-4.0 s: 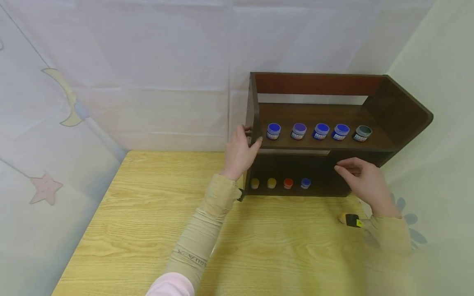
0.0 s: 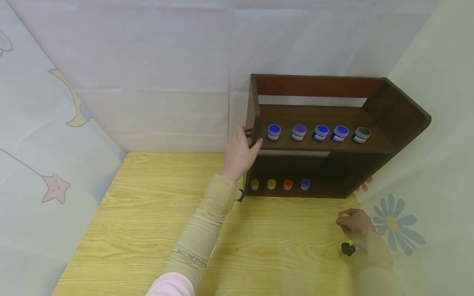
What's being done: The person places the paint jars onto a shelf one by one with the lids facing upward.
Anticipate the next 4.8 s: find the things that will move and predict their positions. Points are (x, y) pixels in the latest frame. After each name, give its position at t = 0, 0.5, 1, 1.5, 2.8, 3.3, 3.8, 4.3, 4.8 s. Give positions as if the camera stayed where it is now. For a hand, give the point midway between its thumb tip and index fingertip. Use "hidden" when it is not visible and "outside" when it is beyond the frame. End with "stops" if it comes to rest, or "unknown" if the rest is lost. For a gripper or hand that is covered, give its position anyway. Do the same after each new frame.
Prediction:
small paint jar with orange-yellow lid: (344, 216) (346, 211) (344, 203) (339, 194) (329, 179) (322, 184) stops
right hand: (345, 219) (346, 209) (345, 203) (343, 193) (333, 178) (327, 182) stops

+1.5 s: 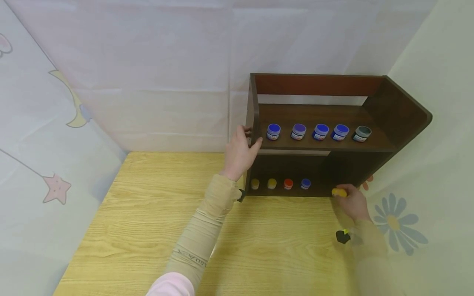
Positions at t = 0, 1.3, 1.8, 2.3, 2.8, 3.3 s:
small paint jar with orange-yellow lid: (339, 193) (329, 179) (323, 183) stops
right hand: (343, 192) (334, 177) (328, 181) stops

